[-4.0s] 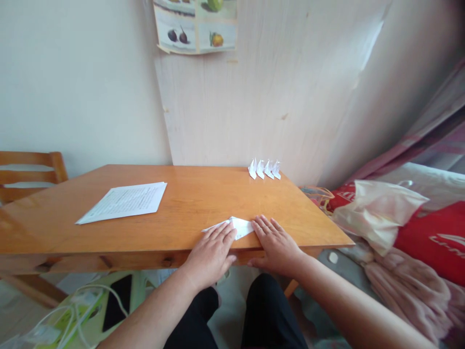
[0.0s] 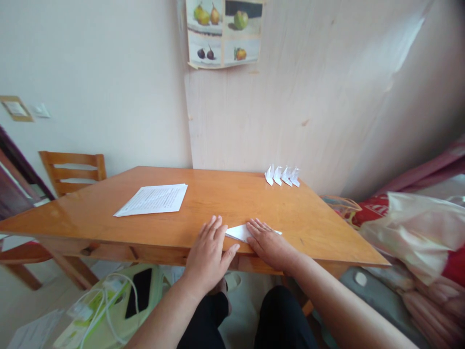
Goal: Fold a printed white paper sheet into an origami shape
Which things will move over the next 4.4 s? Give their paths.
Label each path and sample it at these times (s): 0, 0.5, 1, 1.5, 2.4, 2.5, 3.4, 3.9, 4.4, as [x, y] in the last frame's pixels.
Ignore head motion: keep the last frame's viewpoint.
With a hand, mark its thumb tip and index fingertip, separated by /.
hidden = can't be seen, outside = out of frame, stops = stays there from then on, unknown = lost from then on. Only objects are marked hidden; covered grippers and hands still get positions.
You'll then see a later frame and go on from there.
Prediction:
left hand: [237, 246]/[229, 228] [240, 242]/[246, 229] [243, 243]/[248, 232] [251, 246]/[252, 234] [252, 246]/[251, 234] [252, 246]/[251, 234] [241, 242]/[246, 233] [245, 239]/[248, 241] [245, 237]/[248, 237]
right hand: [250, 241]/[246, 228] [249, 240]/[245, 227] [255, 243]/[253, 228] [267, 247]/[268, 229] [265, 234]/[258, 222] [259, 234]/[250, 222] [262, 242]/[257, 240] [260, 240]/[258, 244] [259, 239]/[260, 244]

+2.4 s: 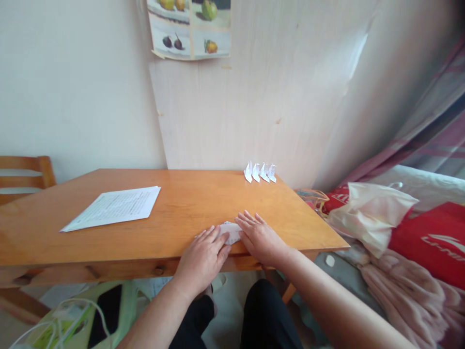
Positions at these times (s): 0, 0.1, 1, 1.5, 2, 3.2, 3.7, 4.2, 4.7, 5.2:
left hand: [229, 248]/[229, 235] [229, 248]/[229, 234] [218, 244]/[223, 235] [222, 241]/[225, 243] [222, 238]/[225, 238] [220, 238]/[222, 241] [227, 237]/[228, 235] [227, 235]/[225, 241] [226, 237]/[225, 241] [222, 240]/[222, 241]
right hand: [242, 233]/[235, 221] [236, 234]/[228, 223] [240, 242]/[234, 240] [237, 240]/[236, 244] [236, 239]/[237, 244] [239, 234]/[240, 238] [239, 232]/[241, 237] [239, 236]/[243, 238] [239, 237]/[240, 238] [238, 236]/[239, 241]

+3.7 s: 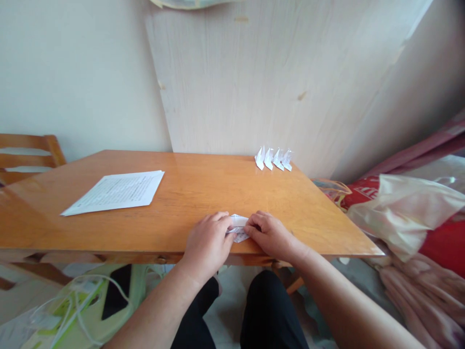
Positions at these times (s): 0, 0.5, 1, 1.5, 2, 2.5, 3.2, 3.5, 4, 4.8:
left hand: [234, 233]/[235, 230] [235, 230]/[231, 236] [233, 233]/[232, 237] [229, 235]/[228, 237] [228, 230]/[228, 235] [228, 230]/[225, 236] [228, 230]/[225, 237] [227, 230]/[225, 235] [227, 232]/[226, 232] [230, 232]/[239, 232]

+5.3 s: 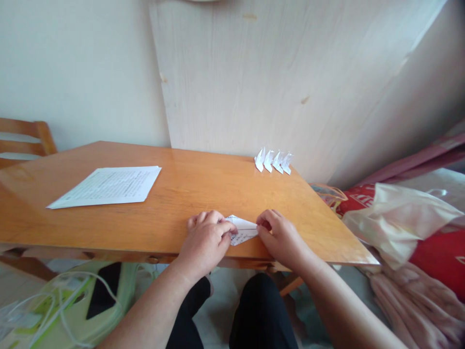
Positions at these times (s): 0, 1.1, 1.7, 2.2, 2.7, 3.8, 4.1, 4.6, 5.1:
folded white origami paper: [239, 230] [230, 231] [227, 231] [225, 232] [223, 232] [227, 231] [231, 230] [234, 229] [236, 231]
left hand: [228, 234]/[236, 234] [218, 232]/[220, 236] [212, 236]/[216, 238] [204, 239]/[211, 240] [207, 237]/[210, 240] [215, 235]/[210, 238] [231, 230]/[216, 228] [227, 232]/[220, 219] [227, 240]/[239, 241]
right hand: [261, 229]/[259, 229] [242, 235]/[240, 232] [235, 238]/[238, 235] [230, 237]/[236, 234] [224, 238]/[235, 234] [234, 233]/[238, 233] [241, 228]/[239, 233] [245, 224]/[241, 227] [246, 223]/[243, 221]

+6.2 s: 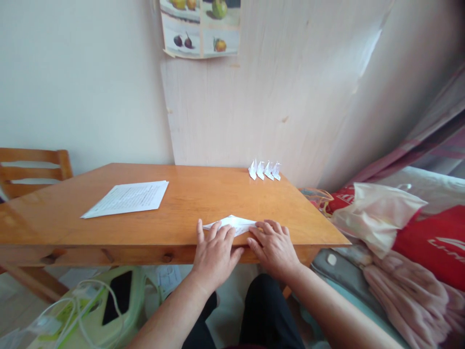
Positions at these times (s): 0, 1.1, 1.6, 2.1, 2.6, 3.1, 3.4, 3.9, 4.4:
left hand: [242, 247]/[239, 231] [238, 234]/[235, 230] [234, 239]/[242, 230] [231, 249]/[243, 233] [224, 237]/[238, 232] [235, 243]/[236, 240] [235, 242]/[235, 241] [235, 234]/[235, 241] [234, 235]/[233, 241]
right hand: [249, 240]/[248, 230] [241, 263]/[238, 244] [260, 242]/[253, 233] [253, 249]/[248, 239] [247, 249]/[242, 241] [252, 240]/[248, 240] [248, 239]/[246, 239] [248, 237]/[248, 241] [246, 230]/[250, 235]

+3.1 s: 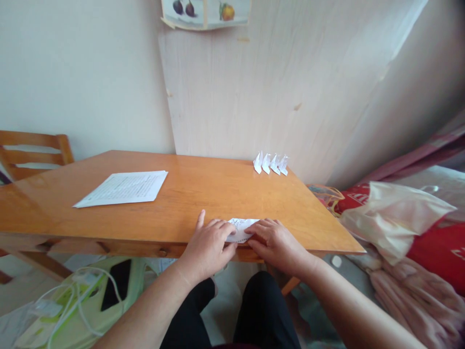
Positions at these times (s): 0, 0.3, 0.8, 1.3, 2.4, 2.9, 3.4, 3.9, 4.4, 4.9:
left hand: [234, 244]/[235, 240] [234, 243]/[234, 241] [235, 235]/[234, 242] [233, 235]/[232, 241] [229, 232]/[231, 237] [231, 237]/[240, 236] [233, 235]/[240, 235] [232, 235]/[240, 236] [231, 232]/[238, 233] [224, 234]/[226, 233]
right hand: [253, 241]/[248, 241] [249, 240]/[246, 239] [249, 238]/[248, 242] [247, 229]/[252, 235] [247, 228]/[251, 233] [247, 229]/[250, 230] [254, 228]/[257, 231] [257, 230]/[249, 225] [240, 246]/[233, 227] [234, 265]/[234, 227]

